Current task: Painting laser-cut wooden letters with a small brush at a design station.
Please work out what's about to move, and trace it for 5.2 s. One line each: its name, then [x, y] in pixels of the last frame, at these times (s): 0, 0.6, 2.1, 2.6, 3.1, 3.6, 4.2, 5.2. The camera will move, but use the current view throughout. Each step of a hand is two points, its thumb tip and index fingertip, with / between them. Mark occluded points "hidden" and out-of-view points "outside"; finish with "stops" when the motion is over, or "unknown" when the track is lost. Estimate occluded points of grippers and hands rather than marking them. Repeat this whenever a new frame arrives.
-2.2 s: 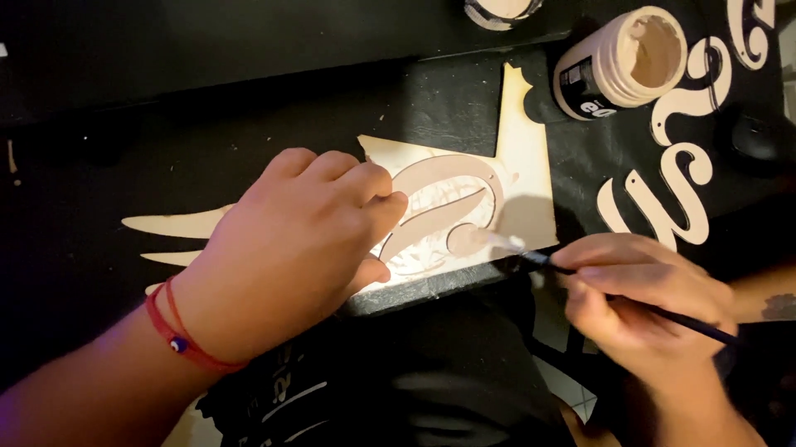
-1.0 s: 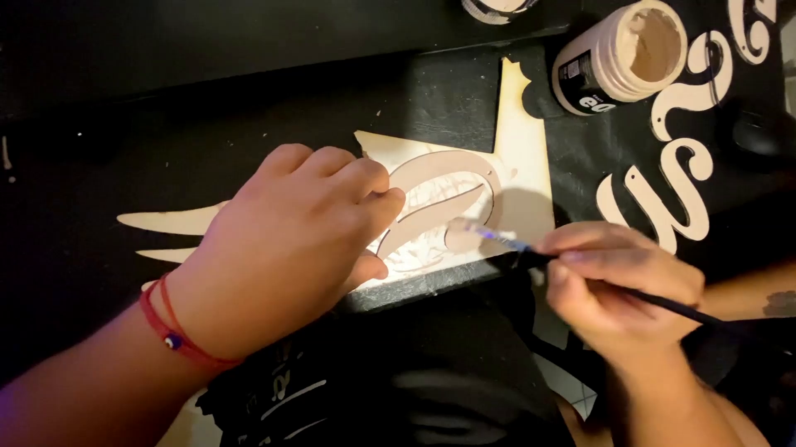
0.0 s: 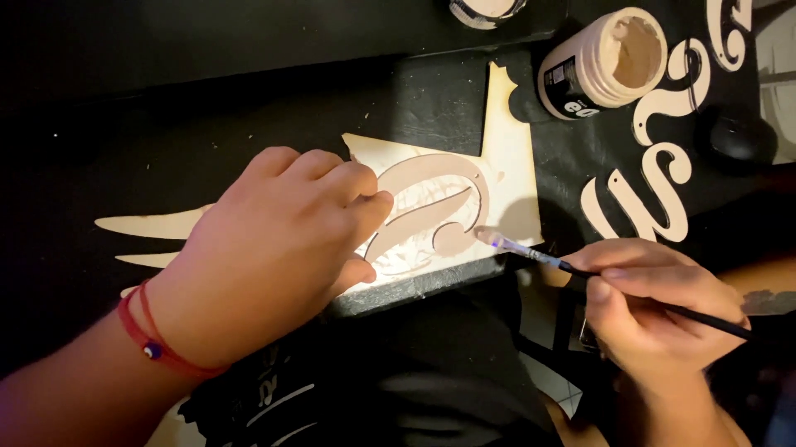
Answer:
black-handled paintbrush: [612, 284] [630, 277] [638, 222] [640, 235] [632, 215] [564, 165] [611, 164] [662, 199]
left hand: [359, 283]/[355, 233] [359, 281]/[356, 233] [362, 278]/[358, 234] [362, 273]/[351, 236] [359, 240]/[349, 238] [363, 249]/[354, 235] [365, 251]/[355, 240] [366, 278]/[348, 239]
right hand: [590, 275]/[613, 277] [604, 274]/[614, 263] [579, 205]/[607, 200] [596, 231]/[615, 226] [578, 195]/[591, 187] [510, 157]/[525, 158] [568, 149]/[577, 161] [592, 181]/[574, 201]

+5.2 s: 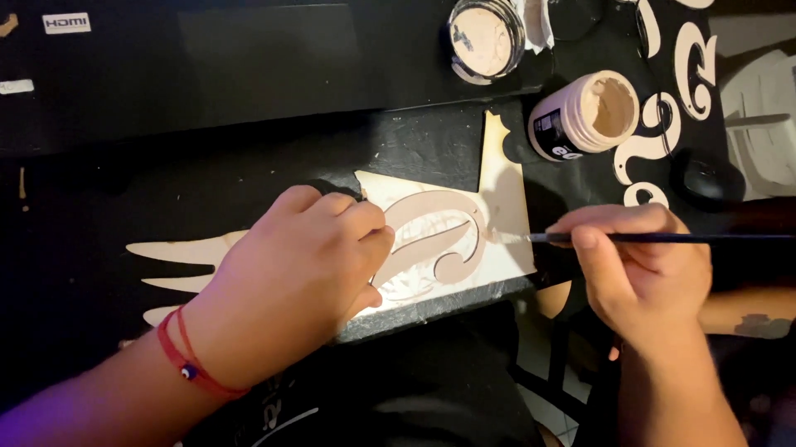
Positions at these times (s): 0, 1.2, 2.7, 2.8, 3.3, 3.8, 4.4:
black-handled paintbrush: [644, 238] [711, 120] [503, 310] [524, 299] [526, 300] [510, 304] [539, 292]
left hand: [377, 304]/[363, 267] [370, 299]/[362, 269] [371, 294]/[361, 320] [373, 294]/[361, 324] [365, 301]/[355, 322] [366, 302]/[357, 328] [364, 302]/[356, 328]
right hand: [583, 221]/[568, 237] [664, 106]/[672, 109] [478, 307]/[491, 295] [502, 288]/[517, 283] [503, 283]/[512, 281] [486, 296]/[491, 284] [512, 264]/[515, 271]

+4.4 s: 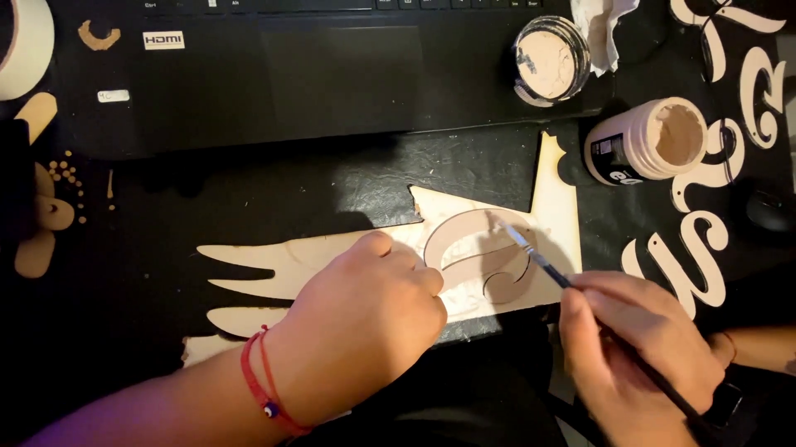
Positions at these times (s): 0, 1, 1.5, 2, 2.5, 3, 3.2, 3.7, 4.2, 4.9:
black-handled paintbrush: [599, 322] [563, 323] [534, 340] [530, 358] [551, 366] [595, 306] [587, 292] [565, 358] [566, 363] [579, 351]
left hand: [412, 316]/[402, 341] [414, 317]/[403, 344] [424, 319]/[405, 343] [412, 326]/[403, 344] [410, 331]/[396, 348] [400, 328]/[386, 354] [396, 334]/[389, 357] stops
right hand: [571, 290]/[575, 298] [532, 313]/[545, 310] [497, 336]/[509, 324] [498, 350]/[513, 341] [510, 353]/[524, 345] [540, 297]/[552, 294] [527, 284]/[539, 277] [505, 337]/[512, 322] [507, 343]/[517, 332] [566, 377]/[554, 344]

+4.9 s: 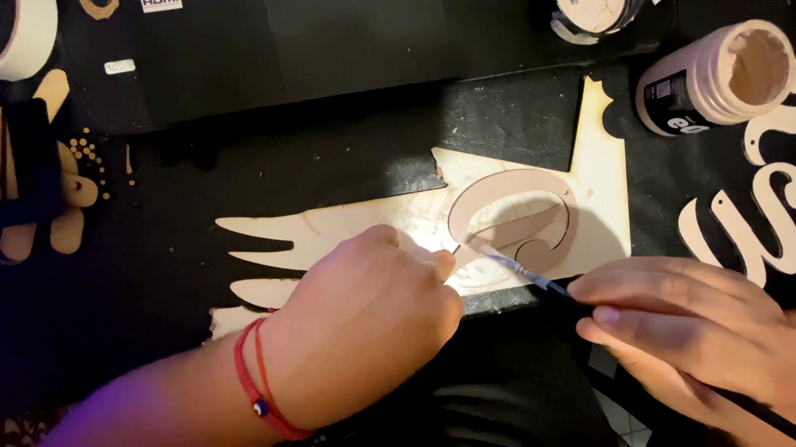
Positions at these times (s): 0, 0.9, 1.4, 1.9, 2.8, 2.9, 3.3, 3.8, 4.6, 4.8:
black-handled paintbrush: [622, 325] outside outside outside [675, 276] [668, 271] [691, 257] [662, 302] [671, 309] [693, 304]
left hand: [416, 308]/[406, 332] [419, 282]/[411, 302] [436, 284]/[428, 292] [426, 275]/[414, 288] [431, 283]/[419, 311] [432, 285]/[418, 309] [431, 282]/[420, 313] [430, 284]/[417, 310] [434, 287]/[418, 313] [438, 296]/[421, 310]
right hand: [605, 353]/[591, 317] outside outside outside [671, 274]/[694, 274] [644, 268]/[664, 268] [685, 246]/[711, 254] [639, 298]/[677, 299] [616, 287]/[650, 296] [672, 279]/[704, 307]

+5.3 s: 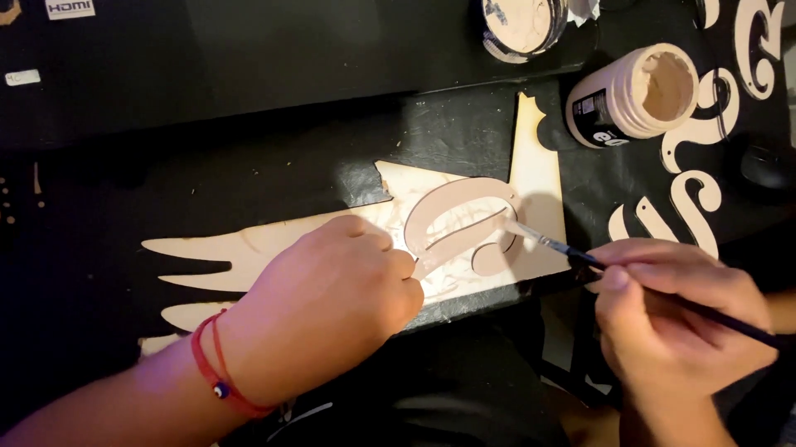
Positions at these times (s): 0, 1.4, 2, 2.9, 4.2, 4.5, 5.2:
black-handled paintbrush: [644, 286] [641, 311] [650, 291] [590, 337] [535, 354] [544, 355] [534, 340]
left hand: [385, 299]/[373, 321] [382, 304]/[375, 319] [379, 306]/[373, 317] [377, 302]/[370, 323] [375, 305]/[366, 331] [373, 303]/[365, 333] [370, 303]/[360, 334]
right hand: [615, 252]/[634, 279] [604, 285]/[630, 302] [617, 278]/[645, 284] [564, 334]/[592, 326] [528, 353]/[553, 355] [528, 349]/[552, 346] [516, 342]/[534, 334]

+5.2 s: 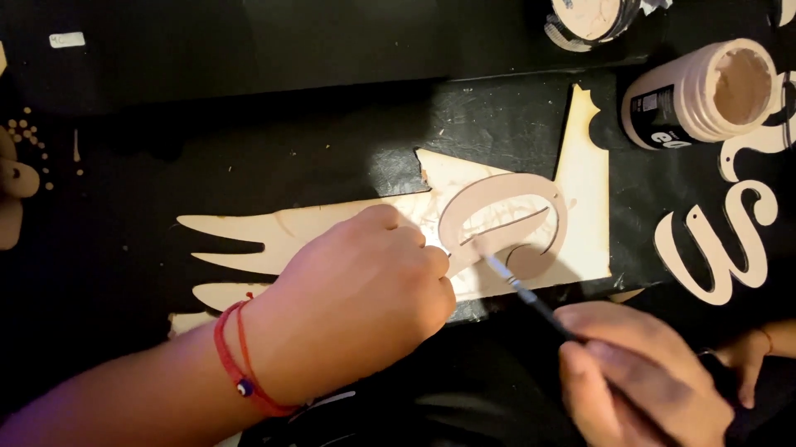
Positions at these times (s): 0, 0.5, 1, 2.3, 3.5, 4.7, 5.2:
black-handled paintbrush: [587, 351] [576, 370] [545, 399] [579, 371] [564, 390] [545, 403] [547, 407]
wooden script letter with oval loop: [501, 231] [485, 251] [482, 252] [481, 254] stops
left hand: [408, 297]/[397, 327] [381, 274]/[378, 308] [385, 277]/[382, 310] [384, 286]/[384, 312] [389, 293]/[386, 320] [334, 254]/[346, 290] [320, 255]/[337, 295]
right hand: [566, 351]/[589, 345] [566, 368]/[597, 374] [530, 397]/[553, 399] [542, 370]/[554, 359] [537, 393]/[556, 382] [537, 432]/[545, 402] [543, 413]/[556, 408]

